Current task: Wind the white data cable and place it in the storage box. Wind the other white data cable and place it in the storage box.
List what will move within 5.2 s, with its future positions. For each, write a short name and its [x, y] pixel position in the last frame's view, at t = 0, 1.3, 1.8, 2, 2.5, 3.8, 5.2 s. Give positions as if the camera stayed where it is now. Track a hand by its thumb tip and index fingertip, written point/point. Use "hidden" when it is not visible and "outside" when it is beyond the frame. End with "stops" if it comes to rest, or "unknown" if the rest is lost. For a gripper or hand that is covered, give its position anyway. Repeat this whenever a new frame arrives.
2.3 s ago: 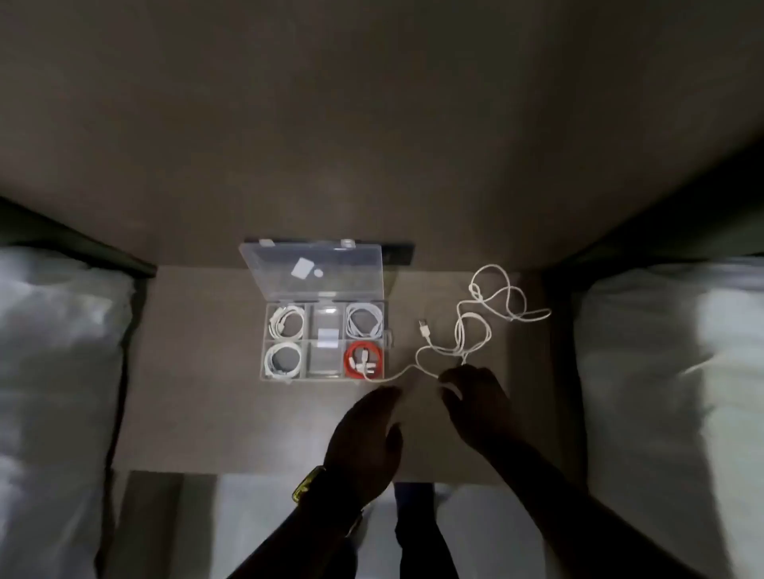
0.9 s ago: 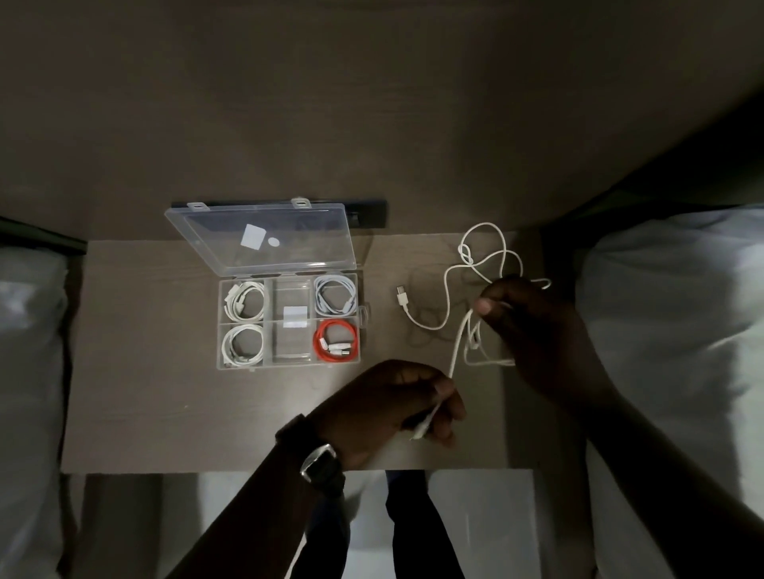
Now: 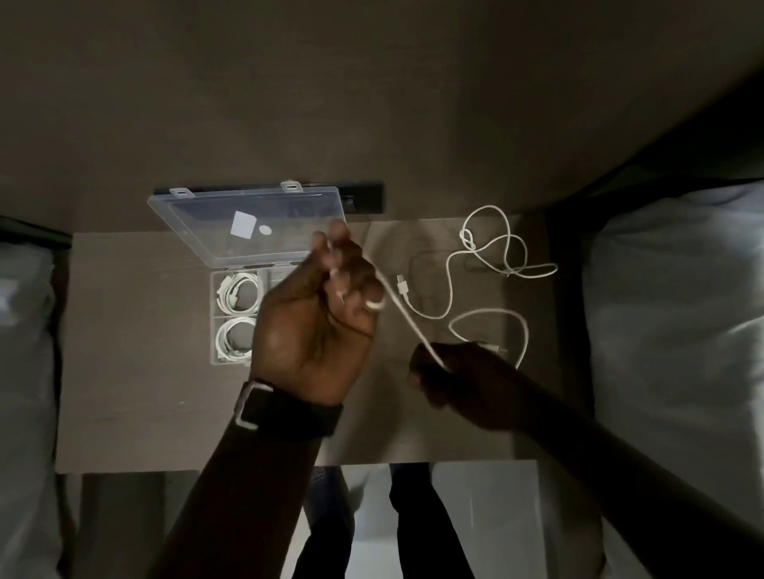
white data cable: [420, 332] [323, 358] [346, 346] [352, 358] [362, 377] [276, 332] [278, 341]
left hand: [342, 246]/[355, 237] [302, 312]/[325, 318] [302, 312]/[328, 318] [342, 338]/[370, 348] [344, 356]/[364, 339] [263, 351]/[257, 336] [261, 354]/[271, 330]
right hand: [416, 373]/[413, 378] [402, 437]/[382, 417] [372, 400]/[368, 421] [369, 413]/[352, 383] [378, 365]/[380, 342] [283, 328]/[282, 318] [288, 341]/[295, 334]

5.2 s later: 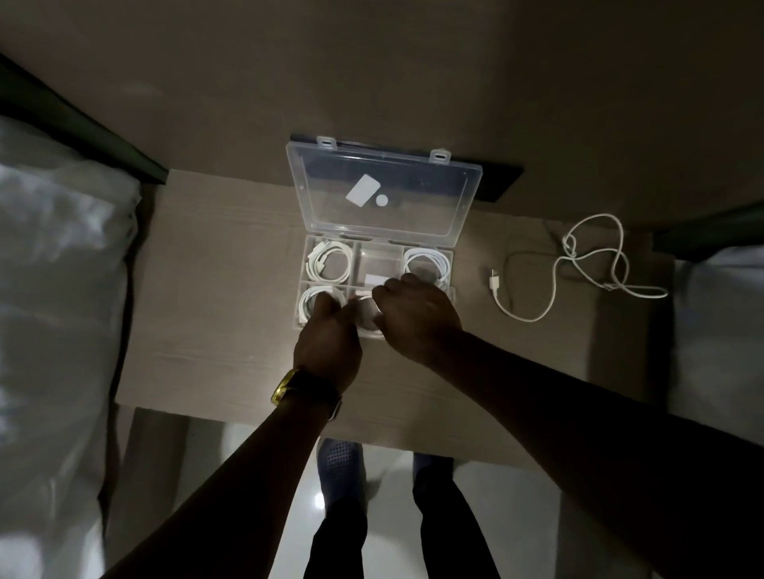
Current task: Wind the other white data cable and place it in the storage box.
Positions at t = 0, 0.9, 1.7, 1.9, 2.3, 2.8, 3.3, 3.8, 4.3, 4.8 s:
white data cable: [583, 264] [586, 297] [583, 349] [659, 321] [535, 348] [517, 328] [519, 397] [525, 433] [449, 423] [421, 396]
left hand: [349, 320]/[360, 299] [496, 378]/[511, 339] [577, 239]/[592, 238] [605, 348]/[630, 369] [520, 242]/[550, 240] [498, 277]/[541, 278] [517, 362]/[565, 404] [512, 419]/[527, 468] [432, 350]/[454, 408] [392, 349]/[403, 350]
right hand: [380, 312]/[385, 307] [547, 370]/[522, 346] [613, 391]/[587, 390] [666, 319]/[666, 319] [551, 419]/[532, 403] [495, 380]/[495, 344] [551, 355]/[549, 382] [584, 405]/[570, 403] [476, 432]/[436, 410] [435, 391]/[419, 378]

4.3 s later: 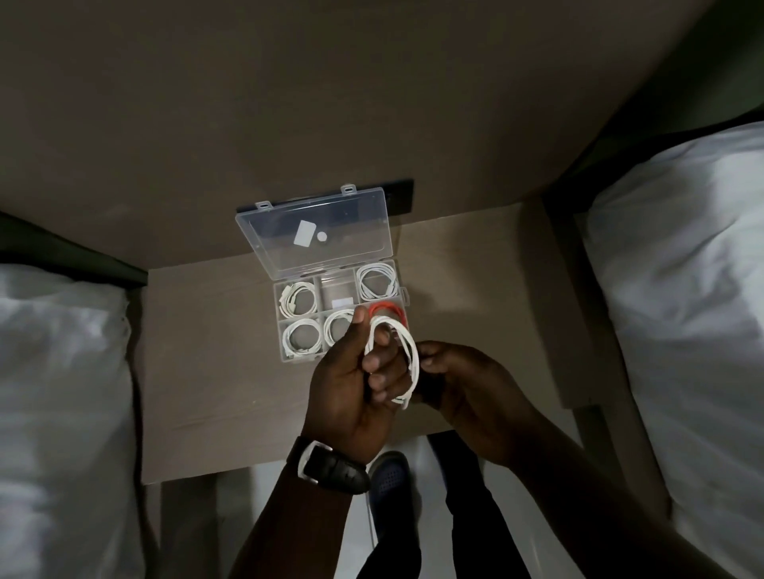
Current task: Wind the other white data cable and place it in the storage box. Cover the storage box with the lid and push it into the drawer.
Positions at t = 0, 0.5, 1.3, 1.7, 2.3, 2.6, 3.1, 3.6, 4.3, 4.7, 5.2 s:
white data cable: [395, 358] [377, 354] [337, 283] [335, 289] [333, 288] [335, 297] stops
left hand: [365, 309]/[388, 339] [345, 326]/[356, 327] [317, 285]/[322, 279] [317, 293]/[321, 290] [332, 295]/[328, 297] [334, 312]/[330, 304] [335, 320]/[329, 305] [328, 316]/[327, 301] [258, 274]/[251, 261] [283, 327]/[291, 319] [315, 366]/[306, 329]
right hand: [422, 363]/[394, 363] [387, 347]/[377, 347] [341, 279]/[348, 268] [347, 293]/[352, 293] [343, 287]/[340, 278] [340, 307]/[346, 292] [346, 314]/[351, 295] [345, 310]/[347, 291] [388, 225]/[394, 231] [385, 314]/[389, 292] [383, 353]/[390, 316]

